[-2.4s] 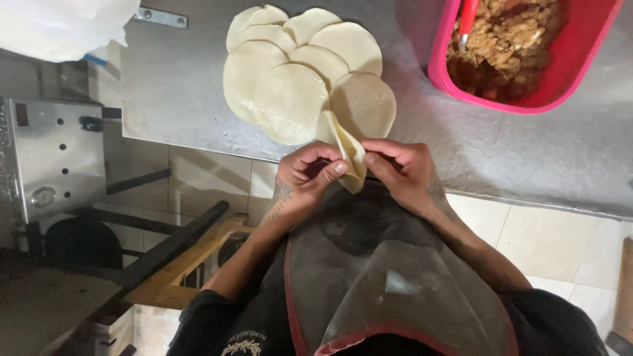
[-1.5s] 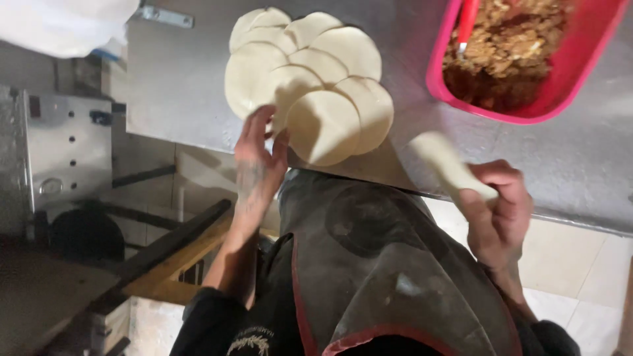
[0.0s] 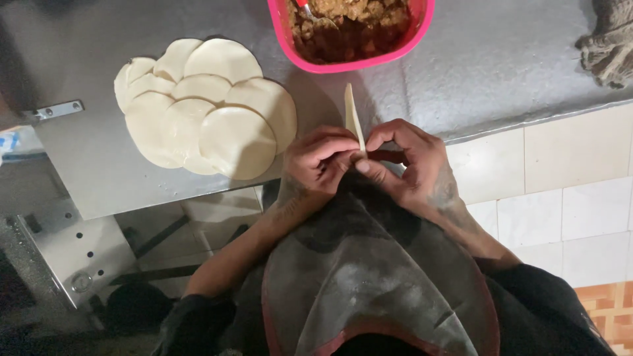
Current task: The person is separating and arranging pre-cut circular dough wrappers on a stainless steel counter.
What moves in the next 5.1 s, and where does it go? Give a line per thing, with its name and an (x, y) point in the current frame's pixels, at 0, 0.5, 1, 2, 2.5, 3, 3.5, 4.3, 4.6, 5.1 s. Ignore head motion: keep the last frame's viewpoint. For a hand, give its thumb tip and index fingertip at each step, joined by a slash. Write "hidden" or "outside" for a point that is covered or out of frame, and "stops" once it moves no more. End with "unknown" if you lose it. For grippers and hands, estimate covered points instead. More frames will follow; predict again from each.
round dough wrapper: (353, 121) (358, 129) (378, 125) (388, 128) (382, 126) (336, 112) stops
round dough wrapper: (237, 143) (237, 143) (237, 143) (237, 143) (237, 143) (220, 140) (223, 139) (267, 148) (288, 152) (280, 146)
clear plastic separator sheet: hidden hidden hidden hidden (438, 117) (495, 39) (469, 68) stops
left hand: (357, 148)/(359, 148) (354, 149)/(352, 146) (382, 152)/(382, 157) (390, 154)/(385, 143) (346, 138)/(339, 110) (224, 145)/(189, 116) (206, 159)/(204, 157) (254, 172)/(260, 175) (277, 172)/(278, 175) (259, 183)/(252, 170)
right hand: (358, 161)/(372, 147) (377, 145)/(383, 156) (390, 162)/(415, 142) (405, 152)/(427, 139) (484, 119)/(491, 112) (511, 64)/(501, 41) (263, 177)/(252, 168) (253, 192)/(264, 176) (275, 181)/(280, 166) (270, 176)/(276, 160)

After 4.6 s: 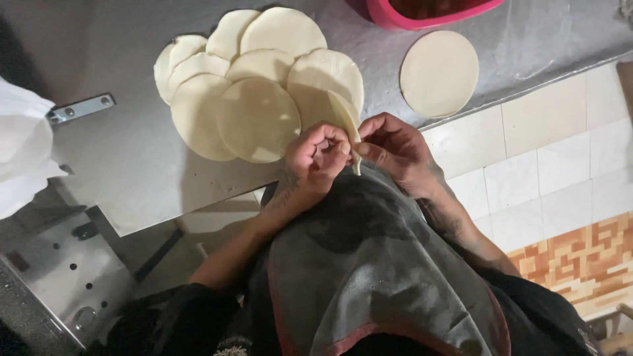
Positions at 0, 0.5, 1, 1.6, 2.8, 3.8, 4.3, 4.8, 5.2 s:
round dough wrapper: (346, 124) (333, 120) (329, 132) (416, 80) stops
round dough wrapper: (258, 120) (258, 120) (258, 120) (258, 120) (237, 112) (259, 106) (264, 112) (269, 111) (337, 105)
clear plastic separator sheet: hidden hidden hidden (259, 163) (231, 157) (243, 158) (245, 151) (248, 148) (223, 152)
left hand: (349, 142)/(350, 145) (342, 150)/(332, 138) (310, 143)/(315, 146) (215, 129)/(231, 119) (250, 132)/(248, 125) (263, 139)/(258, 135) (255, 137)/(262, 138) (256, 134)/(262, 132) (225, 133)/(235, 135)
right hand: (354, 149)/(355, 134) (341, 146)/(344, 130) (349, 129)/(348, 115) (448, 59)/(471, 21) (259, 130)/(256, 120) (272, 133)/(278, 131) (269, 137)/(272, 132) (264, 130)/(271, 127) (358, 95)/(362, 88)

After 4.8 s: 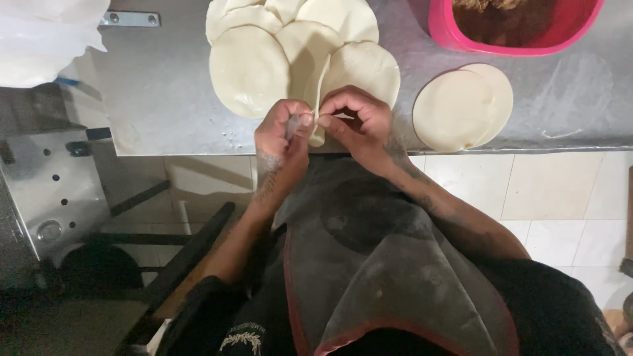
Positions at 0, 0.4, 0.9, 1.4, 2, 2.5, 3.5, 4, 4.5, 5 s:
round dough wrapper: (319, 97) (382, 111) (449, 103) stops
round dough wrapper: (364, 74) (364, 74) (364, 74) (364, 74) (364, 74) (364, 74) (364, 74) (364, 74) (359, 89) (353, 97)
clear plastic separator sheet: (294, 126) (271, 121) (297, 154) (318, 181) (315, 191) (304, 98) (351, 142) (350, 143) stops
clear plastic separator sheet: hidden (320, 109) (313, 153) hidden hidden hidden hidden hidden hidden hidden
left hand: (306, 114)/(312, 115) (279, 104)/(287, 109) (280, 141)/(289, 143) (306, 175)/(288, 179) (324, 153)/(328, 151) (315, 92)/(317, 76) (345, 104)/(345, 108) (333, 83)/(334, 79) (340, 112)/(348, 105) (329, 92)/(336, 73)
right hand: (319, 112)/(324, 112) (413, 108)/(417, 103) (380, 85)/(381, 55) (344, 51)/(348, 58) (336, 53)/(338, 56) (328, 67)/(323, 59) (374, 94)/(376, 94) (372, 95)/(373, 93) (360, 85)/(352, 68) (358, 74)/(349, 59)

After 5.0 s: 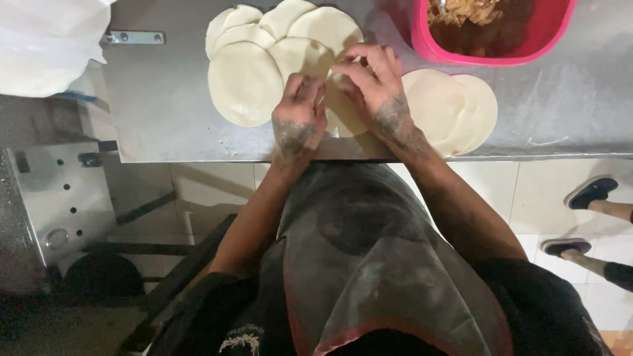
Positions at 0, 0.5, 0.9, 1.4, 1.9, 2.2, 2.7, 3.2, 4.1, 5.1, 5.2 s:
round dough wrapper: (341, 104) (337, 104) (361, 104) (427, 97) (427, 97) (427, 97) (427, 97) (427, 97) (427, 97) hidden hidden
round dough wrapper: (245, 84) (245, 84) (245, 84) (245, 84) (245, 84) (245, 84) (245, 84) (259, 99) (298, 131) (440, 80) (440, 80)
clear plastic separator sheet: (562, 105) (562, 105) (562, 105) (562, 105) (559, 80) hidden hidden hidden hidden hidden hidden
clear plastic separator sheet: (336, 151) (335, 155) (332, 93) (435, 185) (355, 179) (325, 153) (296, 168) (268, 182) hidden (341, 193) (317, 205)
clear plastic separator sheet: hidden hidden (412, 148) (520, 166) (565, 88) hidden hidden hidden hidden hidden hidden
left hand: (317, 99)/(323, 81) (337, 124)/(330, 131) (352, 93)/(342, 98) (470, 167)/(488, 118) (352, 195)/(355, 172) (339, 160)/(331, 148) (298, 191)/(283, 209) (269, 192)/(276, 178) (284, 121)/(263, 114) (343, 156)/(354, 158) (322, 176)/(314, 202)
right hand: (343, 82)/(333, 68) (348, 109)/(351, 110) (447, 147)/(438, 145) (551, 173)/(549, 156) (560, 95)/(564, 93) (335, 160)/(333, 154) (270, 69)/(269, 51) (242, 61)/(235, 45) (348, 146)/(352, 152) (372, 130)/(363, 123) (339, 89)/(332, 86)

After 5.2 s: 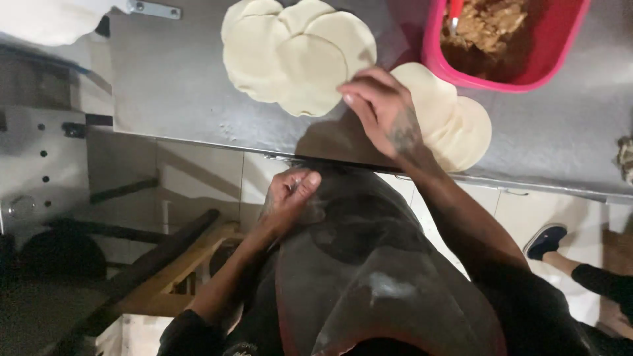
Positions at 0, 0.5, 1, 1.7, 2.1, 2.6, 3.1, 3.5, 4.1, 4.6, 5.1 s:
round dough wrapper: (311, 74) (316, 91) (429, 153) (486, 134) stops
round dough wrapper: (349, 42) (349, 42) (349, 42) (349, 42) (350, 85) (364, 92) (416, 111) (416, 111) (416, 111) hidden hidden
round dough wrapper: (305, 13) (305, 13) (305, 13) (305, 13) (305, 13) (305, 13) (305, 13) (305, 13) (305, 13) (305, 13) (384, 63)
round dough wrapper: (253, 57) (253, 57) (253, 57) (253, 57) (253, 57) (253, 57) (253, 57) (285, 75) (382, 154) (416, 109) (427, 102)
clear plastic separator sheet: (309, 206) (272, 182) (361, 168) (326, 202) (296, 174) (366, 146) (353, 145) (344, 145) (332, 144) (290, 94) (330, 118)
left hand: (317, 177)/(305, 202) (291, 182)/(282, 183) (403, 162)/(392, 162) (342, 208)/(348, 200) (319, 170)/(322, 155) (392, 120)/(400, 106) (267, 56)/(257, 34) (253, 53)/(253, 48) (363, 159)/(360, 124) (308, 86)/(310, 71) (371, 110)/(384, 97)
right hand: (346, 92)/(338, 89) (316, 62)/(318, 55) (461, 157)/(471, 142) (360, 49)/(357, 29) (359, 65)/(358, 58) (424, 192)/(422, 175) (392, 177)/(386, 168) (333, 161)/(325, 148) (404, 146)/(395, 136) (398, 132)/(391, 116) (389, 98)/(383, 87)

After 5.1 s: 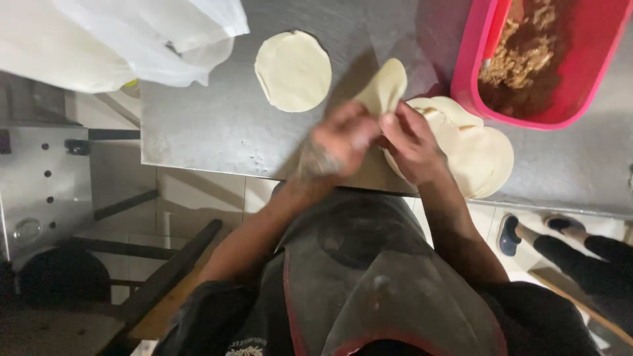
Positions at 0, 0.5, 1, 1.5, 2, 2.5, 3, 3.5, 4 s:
round dough wrapper: (381, 91) (438, 167) (437, 141) stops
round dough wrapper: (293, 71) (293, 71) (294, 70) (352, 116) (354, 128) (358, 130) (352, 136) (356, 149) (403, 155)
clear plastic separator sheet: (331, 139) (365, 159) (256, 47) (335, 164) (326, 165) (325, 173) (319, 175) (325, 168) (315, 147)
left hand: (369, 131)/(382, 120) (400, 164)/(388, 139) (271, 56)/(263, 49) (378, 166)/(364, 143) (361, 155)/(356, 144) (355, 164)/(345, 149) (347, 158)/(343, 156) (341, 141)/(339, 146) (331, 140)/(333, 140)
right hand: (387, 118)/(381, 108) (445, 166)/(444, 159) (397, 158)/(398, 135) (362, 141)/(359, 128) (361, 153)/(363, 138) (352, 159)/(354, 142) (351, 157)/(356, 141) (367, 156)/(372, 140) (418, 171)/(420, 153)

